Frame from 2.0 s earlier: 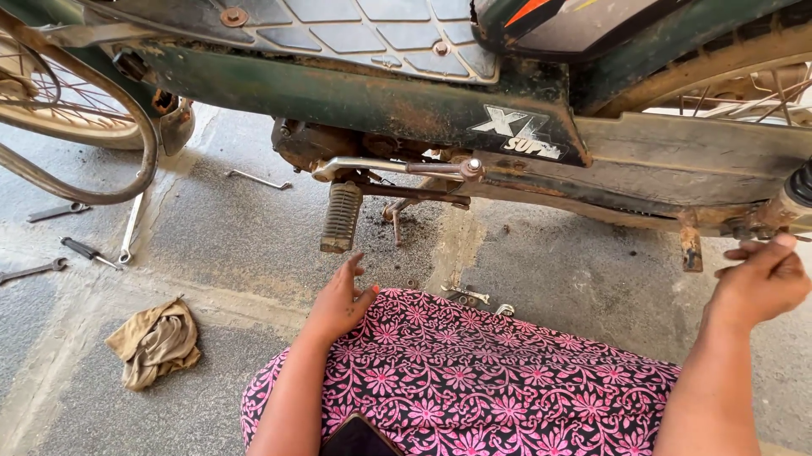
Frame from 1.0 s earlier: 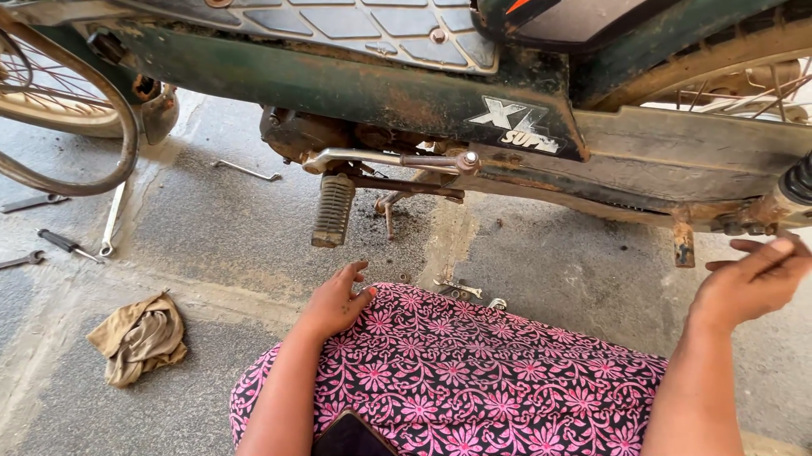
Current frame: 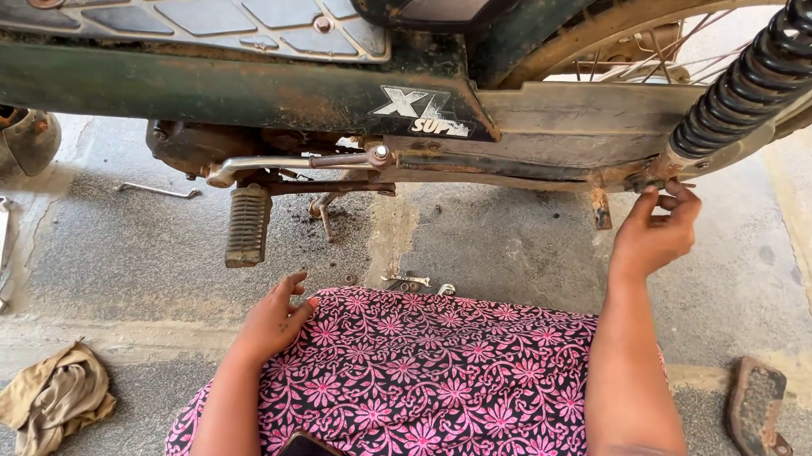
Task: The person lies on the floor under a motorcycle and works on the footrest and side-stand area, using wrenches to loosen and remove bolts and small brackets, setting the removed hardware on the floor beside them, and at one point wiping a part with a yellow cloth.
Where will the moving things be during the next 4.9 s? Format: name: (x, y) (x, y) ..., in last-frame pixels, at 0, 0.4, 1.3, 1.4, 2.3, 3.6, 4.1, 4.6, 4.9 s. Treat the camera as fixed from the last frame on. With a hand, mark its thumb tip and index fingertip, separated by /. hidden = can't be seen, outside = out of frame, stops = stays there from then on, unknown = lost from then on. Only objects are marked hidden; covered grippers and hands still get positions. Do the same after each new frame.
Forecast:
right hand: (659, 189)/(672, 189) (655, 190)/(668, 191) (656, 190)/(671, 190) (653, 190)/(667, 192) (653, 182)/(669, 180) (672, 178)/(656, 191) (670, 180)/(643, 198) (673, 190)/(653, 209) (675, 188)/(651, 208)

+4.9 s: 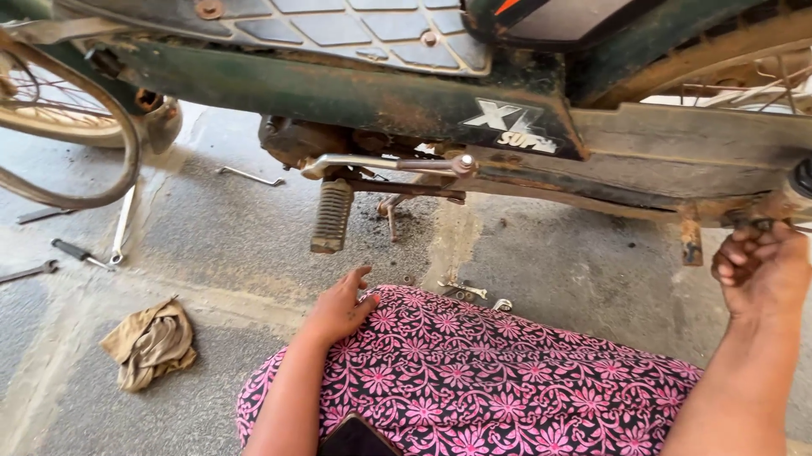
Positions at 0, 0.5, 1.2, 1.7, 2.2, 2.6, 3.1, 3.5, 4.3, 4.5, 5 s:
small metal axle nut: (764, 225) (757, 225) (768, 223) (767, 222) (753, 217) stops
right hand: (779, 222)/(747, 241) (765, 224)/(742, 245) (782, 220)/(747, 236) (769, 220)/(767, 229) (755, 214)/(767, 223) (745, 214)/(769, 219) (759, 206)/(753, 218) (754, 220)/(765, 213) (774, 220)/(745, 229) (742, 219)/(766, 216) (759, 210)/(718, 227)

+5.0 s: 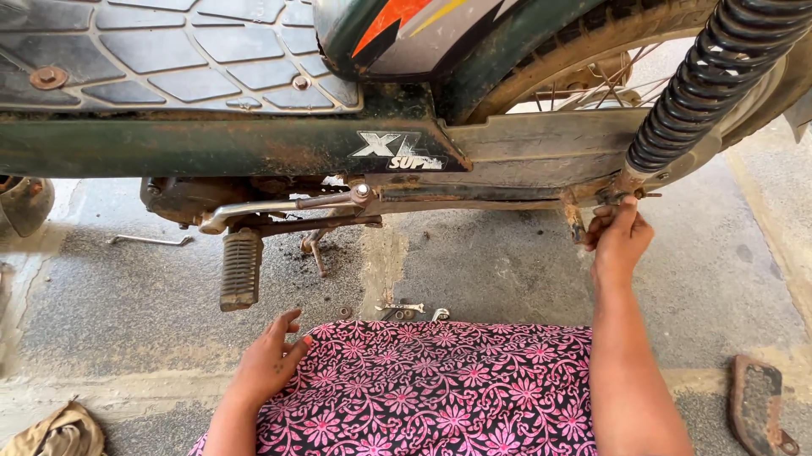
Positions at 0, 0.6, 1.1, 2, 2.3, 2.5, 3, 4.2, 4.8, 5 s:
right hand: (631, 195)/(604, 214) (621, 196)/(628, 204) (616, 201)/(633, 201) (616, 201)/(632, 199) (624, 199)/(633, 203) (618, 202)/(632, 203) (616, 203)/(633, 204) (611, 199)/(636, 199) (618, 196)/(640, 198) (619, 197)/(632, 200)

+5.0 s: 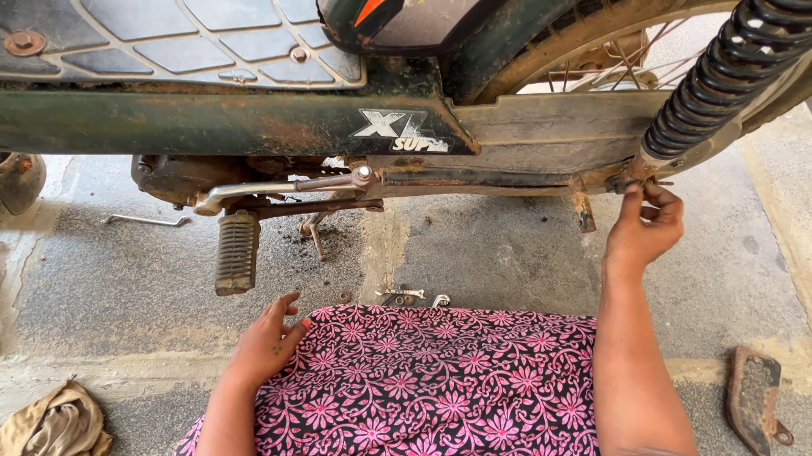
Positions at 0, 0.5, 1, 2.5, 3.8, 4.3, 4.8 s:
right hand: (632, 188)/(644, 190) (638, 186)/(649, 191) (640, 184)/(649, 191) (638, 181)/(646, 196) (671, 180)/(633, 204) (635, 195)/(649, 190) (668, 191)/(633, 199)

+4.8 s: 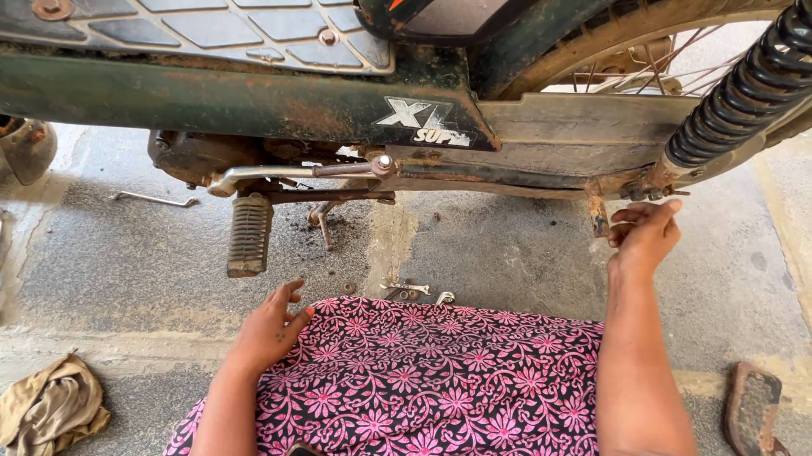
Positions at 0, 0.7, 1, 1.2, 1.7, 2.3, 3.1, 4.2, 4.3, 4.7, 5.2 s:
right hand: (679, 200)/(643, 207) (645, 193)/(659, 196) (663, 184)/(631, 209) (674, 189)/(636, 212) (650, 191)/(654, 199) (666, 194)/(654, 203) (656, 192)/(642, 203) (646, 200)/(657, 198) (645, 200)/(657, 196) (647, 197)/(663, 197) (650, 197)/(663, 200)

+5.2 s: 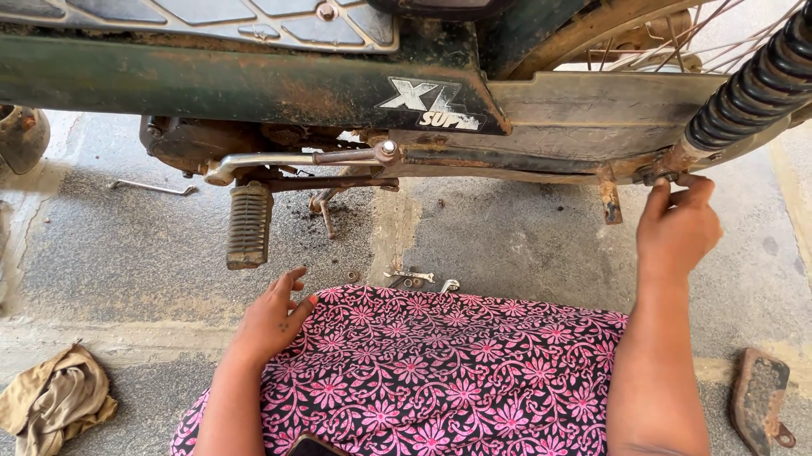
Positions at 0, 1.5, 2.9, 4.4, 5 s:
right hand: (666, 186)/(679, 188) (675, 180)/(663, 197) (677, 179)/(682, 185) stops

